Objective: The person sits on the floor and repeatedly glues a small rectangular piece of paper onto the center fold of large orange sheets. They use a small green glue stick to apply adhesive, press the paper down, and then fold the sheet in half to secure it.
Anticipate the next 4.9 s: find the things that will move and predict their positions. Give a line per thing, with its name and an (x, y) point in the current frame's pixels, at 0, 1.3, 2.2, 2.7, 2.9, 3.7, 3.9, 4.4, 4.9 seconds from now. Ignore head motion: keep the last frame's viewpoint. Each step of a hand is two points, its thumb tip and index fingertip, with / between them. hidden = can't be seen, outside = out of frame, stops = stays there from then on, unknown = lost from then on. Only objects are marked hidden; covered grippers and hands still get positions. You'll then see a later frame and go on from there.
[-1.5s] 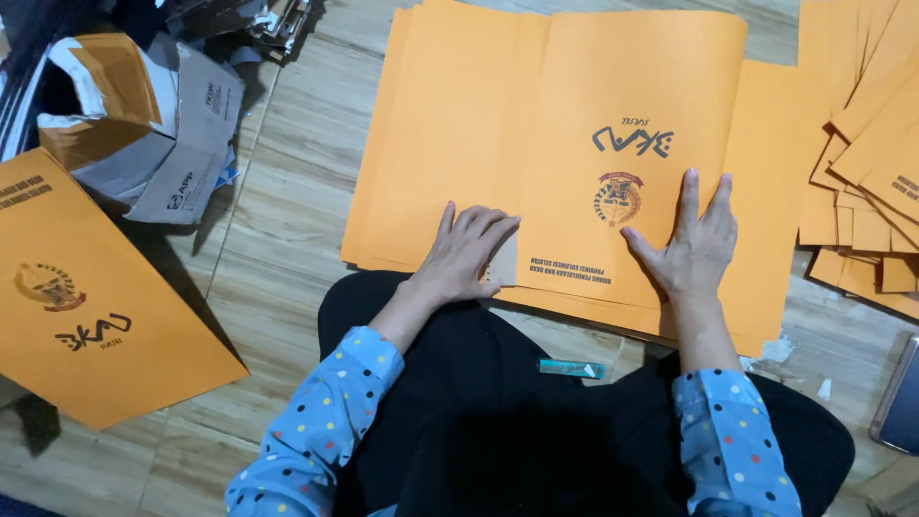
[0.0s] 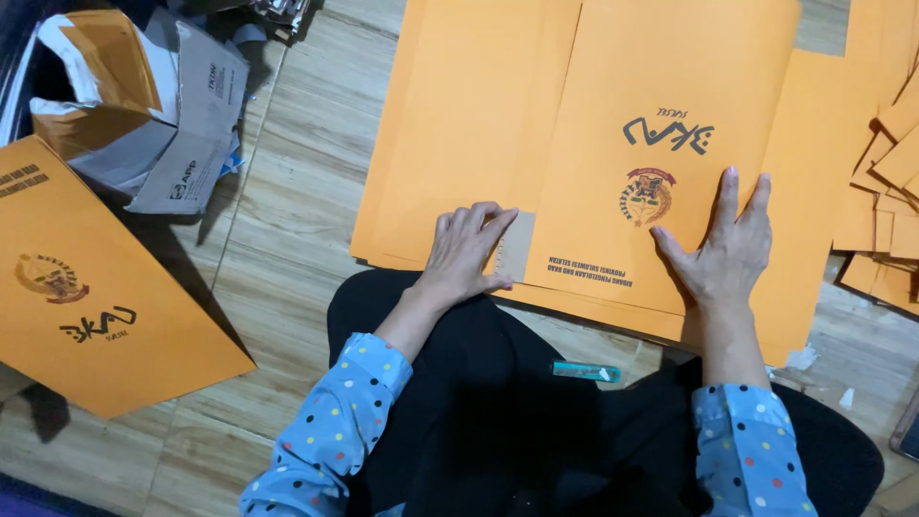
left hand: (509, 292)/(514, 211) (506, 284)/(516, 212) (508, 288)/(514, 210) (508, 287)/(514, 210) (510, 287)/(518, 212) (514, 289)/(515, 209) (514, 291)/(515, 208) (506, 278)/(511, 213) (503, 279)/(506, 233)

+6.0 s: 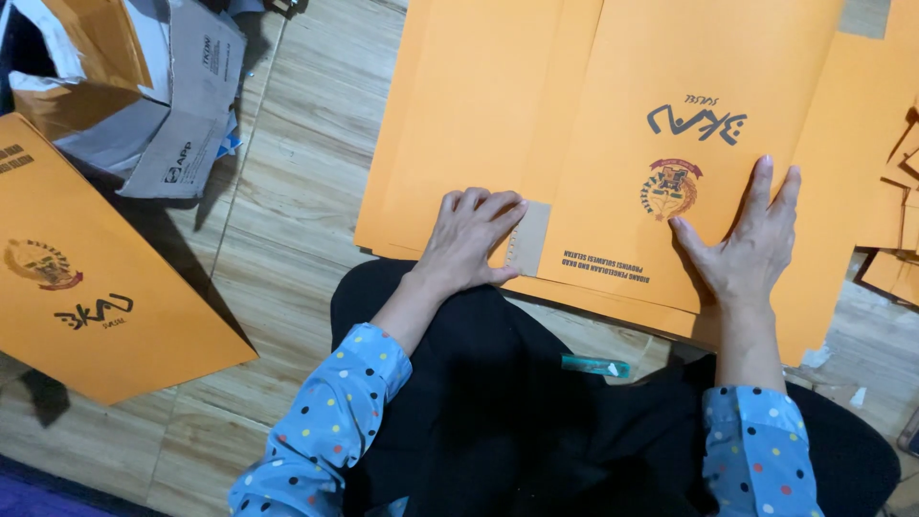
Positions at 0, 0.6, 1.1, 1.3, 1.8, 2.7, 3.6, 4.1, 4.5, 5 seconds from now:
left hand: (517, 274)/(523, 208) (518, 277)/(525, 222) (509, 261)/(530, 233) (509, 268)/(531, 231) (517, 276)/(532, 229) (516, 255)/(531, 231) (517, 283)/(533, 228) (518, 280)/(533, 229) (518, 281)/(533, 229) (517, 246)/(533, 232)

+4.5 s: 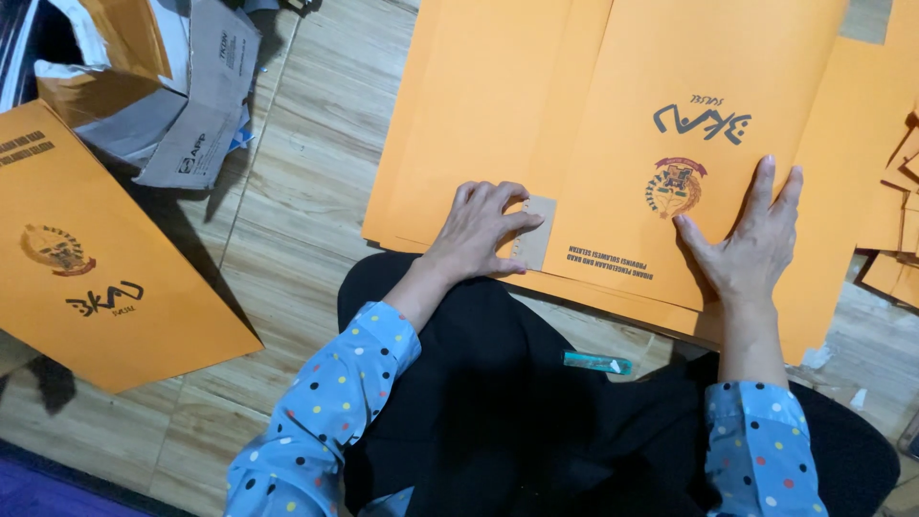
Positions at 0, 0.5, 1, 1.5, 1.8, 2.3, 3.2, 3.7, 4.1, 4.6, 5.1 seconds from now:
left hand: (523, 274)/(539, 223) (522, 240)/(539, 226) (523, 240)/(536, 226) (522, 239)/(537, 225) (521, 239)/(536, 227) (526, 243)/(550, 241) (540, 274)/(554, 241) (543, 273)/(552, 243) (550, 259)/(551, 245) (546, 267)/(558, 233) (542, 281)/(559, 230)
right hand: (681, 220)/(770, 159) (679, 219)/(768, 160) (680, 219)/(767, 159) (679, 217)/(766, 159) (678, 218)/(765, 159) (680, 219)/(768, 158) (680, 221)/(759, 162) (676, 219)/(751, 163) (676, 220)/(753, 165) (676, 219)/(749, 165) (682, 214)/(759, 160)

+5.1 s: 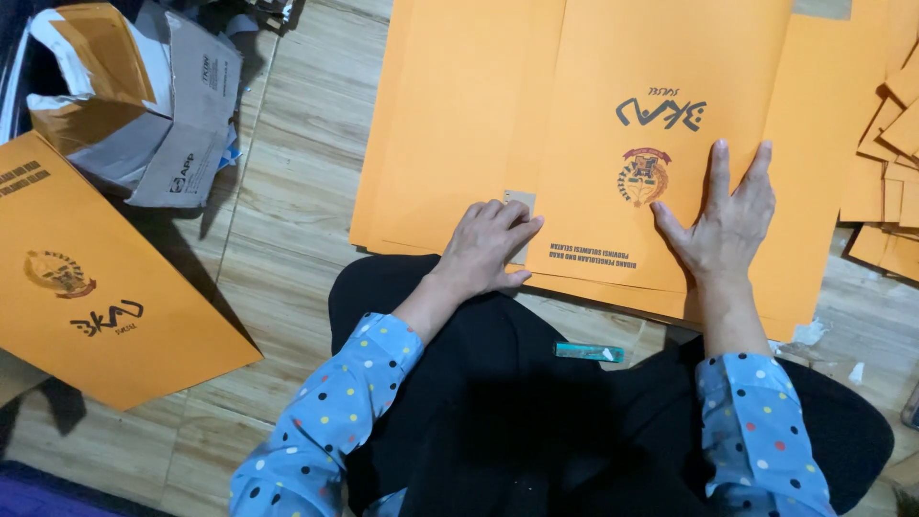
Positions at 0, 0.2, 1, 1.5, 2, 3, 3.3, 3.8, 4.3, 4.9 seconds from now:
left hand: (525, 275)/(536, 223) (526, 273)/(536, 222) (526, 271)/(536, 221) (527, 270)/(536, 222) (530, 270)/(534, 228) (535, 266)/(534, 237) (531, 265)/(530, 235) (535, 260)/(530, 233) (534, 258)/(529, 230) (511, 251)/(519, 209)
right hand: (655, 200)/(721, 142) (656, 199)/(723, 141) (657, 199)/(725, 142) (655, 200)/(724, 143) (648, 198)/(713, 143) (647, 198)/(699, 143) stops

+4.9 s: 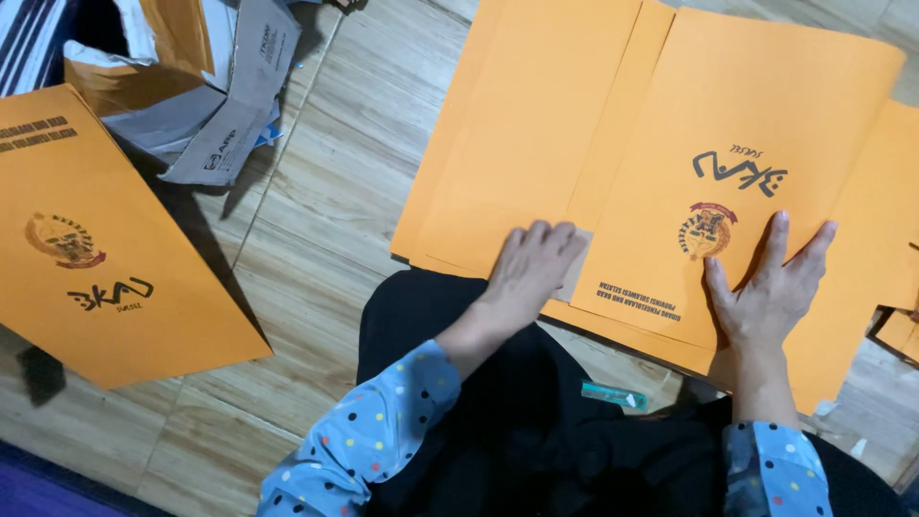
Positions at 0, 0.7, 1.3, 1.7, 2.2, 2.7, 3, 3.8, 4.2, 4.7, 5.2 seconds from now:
folded orange printed sheet: (727, 185) (727, 185) (728, 184) (738, 186) (746, 190) (746, 194) (761, 198) (755, 196) (757, 188) (747, 186) (741, 198)
left hand: (557, 285)/(575, 244) (538, 295)/(571, 241) (540, 284)/(575, 256) (567, 309)/(576, 262) (569, 304)/(580, 262) (569, 304)/(580, 265) (580, 288)/(584, 266) (666, 298)/(713, 270) (658, 299)/(709, 266) (656, 305)/(710, 268) (657, 294)/(706, 268)
right hand: (711, 254)/(783, 214) (710, 253)/(781, 213) (711, 251)/(783, 213) (714, 252)/(787, 213) (715, 252)/(788, 213) (713, 252)/(787, 214) (713, 256)/(789, 215) (764, 329)/(859, 311) (806, 233)/outside (859, 94)/outside (762, 314)/(864, 261)

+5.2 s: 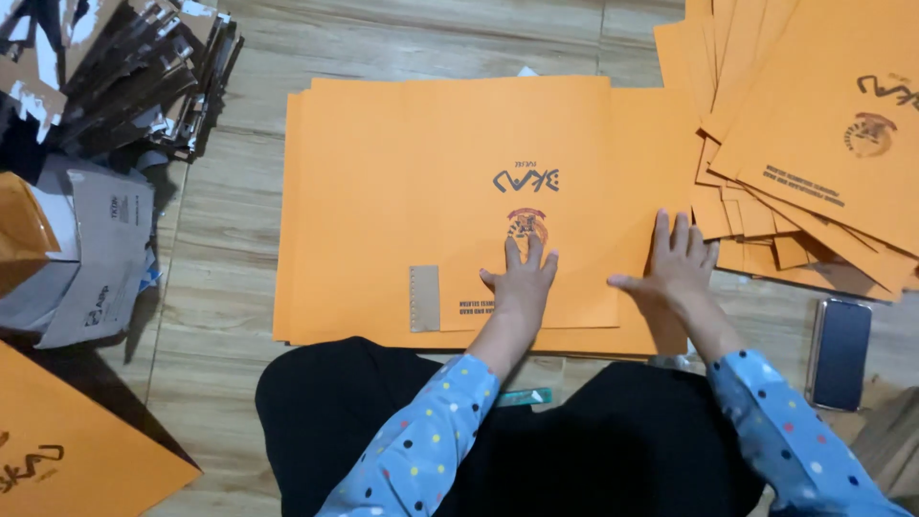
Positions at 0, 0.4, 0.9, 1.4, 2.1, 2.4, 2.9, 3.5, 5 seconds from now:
folded orange printed sheet: (524, 198) (523, 214) (528, 221) (528, 221) (499, 197) (465, 186) stops
small grey-brown rectangular paper piece: (424, 297) (424, 297) (424, 297) (424, 297) (381, 274) (329, 222) stops
small green glue stick: (521, 398) (521, 398) (492, 397) (589, 340) (666, 304) (581, 307) (523, 283) (607, 110) (501, 352)
left hand: (522, 296)/(553, 260) (523, 295)/(547, 270) outside (614, 413)/(611, 403) (584, 330)/(585, 315) (518, 316)/(527, 294) (517, 322)/(507, 261) (514, 314)/(507, 251) (489, 296)/(498, 258)
right hand: (609, 282)/(665, 211) (610, 335)/(663, 272) (513, 391)/(505, 382) (579, 350)/(585, 333) (671, 290)/(670, 283) (575, 312)/(577, 295) (526, 284)/(528, 282) (613, 112)/(618, 115) (507, 360)/(510, 351)

